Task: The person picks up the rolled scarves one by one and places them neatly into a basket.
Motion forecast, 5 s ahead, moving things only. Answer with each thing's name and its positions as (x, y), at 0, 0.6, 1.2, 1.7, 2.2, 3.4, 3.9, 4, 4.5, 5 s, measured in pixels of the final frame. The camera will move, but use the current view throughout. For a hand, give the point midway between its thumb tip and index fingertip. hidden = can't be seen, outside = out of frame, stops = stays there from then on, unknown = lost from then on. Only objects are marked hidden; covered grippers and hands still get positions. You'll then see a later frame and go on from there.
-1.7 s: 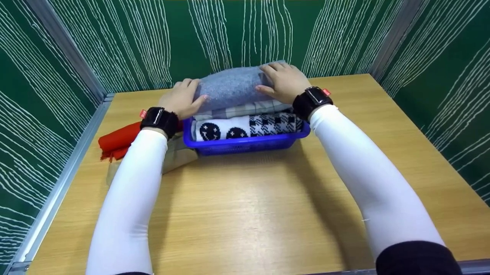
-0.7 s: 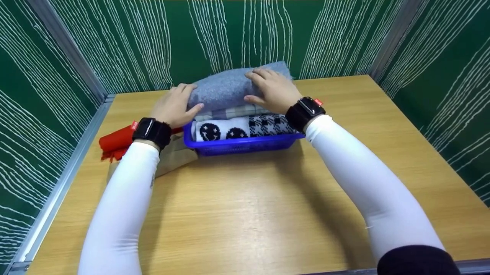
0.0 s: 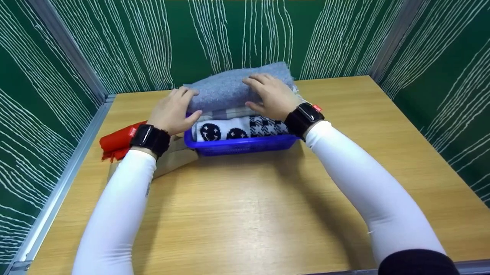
left hand: (210, 102) (206, 108) (205, 115) (200, 122) (197, 128) (184, 141) (181, 149) (180, 150) (171, 156) (162, 162)
right hand: (254, 91) (249, 97) (242, 104) (241, 107) (234, 114) (222, 127) (218, 132) (217, 133) (209, 140) (203, 144)

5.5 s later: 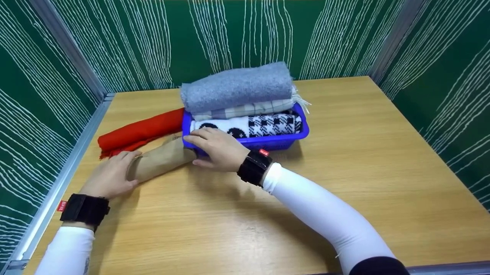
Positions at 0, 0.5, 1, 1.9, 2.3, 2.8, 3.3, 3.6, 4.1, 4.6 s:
rolled tan scarf: (157, 161) (157, 161) (156, 162) (155, 171) (155, 175) (156, 178) (157, 178) (156, 178) stops
left hand: (151, 165) (145, 168) (144, 169) (147, 174) (148, 174) (150, 177) (150, 177) (148, 176) (143, 177) (143, 176)
right hand: (198, 149) (193, 153) (189, 158) (179, 171) (180, 174) (182, 178) (183, 177) (184, 176) (184, 175) (186, 172)

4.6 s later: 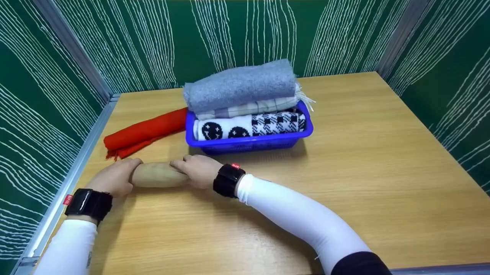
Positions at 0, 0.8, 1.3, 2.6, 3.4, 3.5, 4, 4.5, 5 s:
rolled tan scarf: (157, 175) (155, 169) (154, 164) (161, 148) (169, 140) (171, 139) (177, 136) (181, 133) (187, 130)
left hand: (148, 175) (146, 169) (147, 164) (149, 149) (156, 143) (157, 142) (164, 139) (167, 137) (170, 136)
right hand: (190, 171) (188, 165) (188, 162) (193, 149) (205, 139) (206, 138) (210, 134) (216, 128) (224, 124)

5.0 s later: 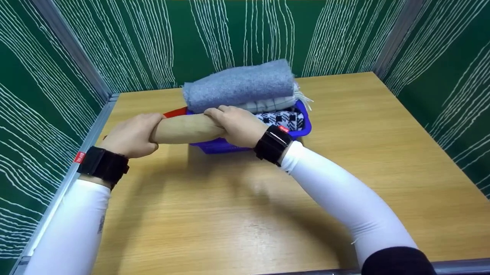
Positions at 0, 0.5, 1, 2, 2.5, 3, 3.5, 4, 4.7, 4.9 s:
rolled tan scarf: (187, 128) (193, 126) (202, 123) (218, 120) (225, 120) (232, 119) (240, 119) (246, 119) (254, 122) (254, 122)
left hand: (170, 135) (177, 132) (186, 129) (203, 127) (211, 126) (217, 125) (224, 124) (231, 123) (240, 126) (240, 126)
right hand: (224, 123) (231, 120) (239, 116) (256, 114) (263, 113) (268, 114) (276, 115) (283, 115) (290, 118) (290, 119)

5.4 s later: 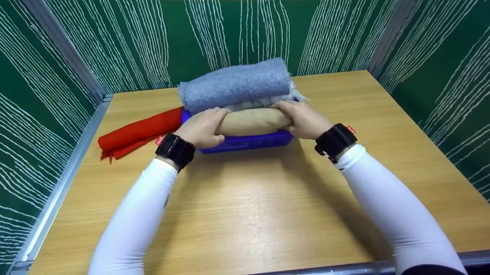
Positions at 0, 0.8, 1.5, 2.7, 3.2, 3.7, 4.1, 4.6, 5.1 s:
left hand: (238, 124) (245, 126) (245, 127) (245, 128) (245, 125) (238, 117) (238, 117) (237, 115) (235, 111)
right hand: (288, 118) (286, 121) (286, 121) (286, 120) (279, 121) (283, 113) (282, 113) (281, 112) (281, 106)

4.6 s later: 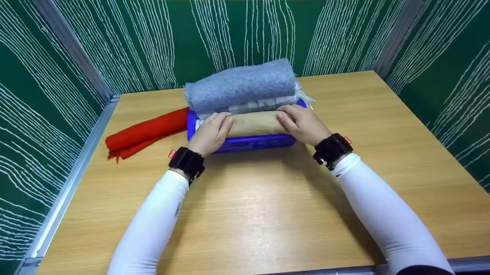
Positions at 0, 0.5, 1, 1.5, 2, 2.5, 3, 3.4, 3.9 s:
left hand: (242, 116) (240, 112) (231, 108) (221, 106) (214, 108) (203, 109) (191, 111) (185, 114) (180, 116)
right hand: (286, 113) (287, 107) (280, 101) (274, 101) (268, 105) (261, 110) (252, 115) (243, 120) (235, 124)

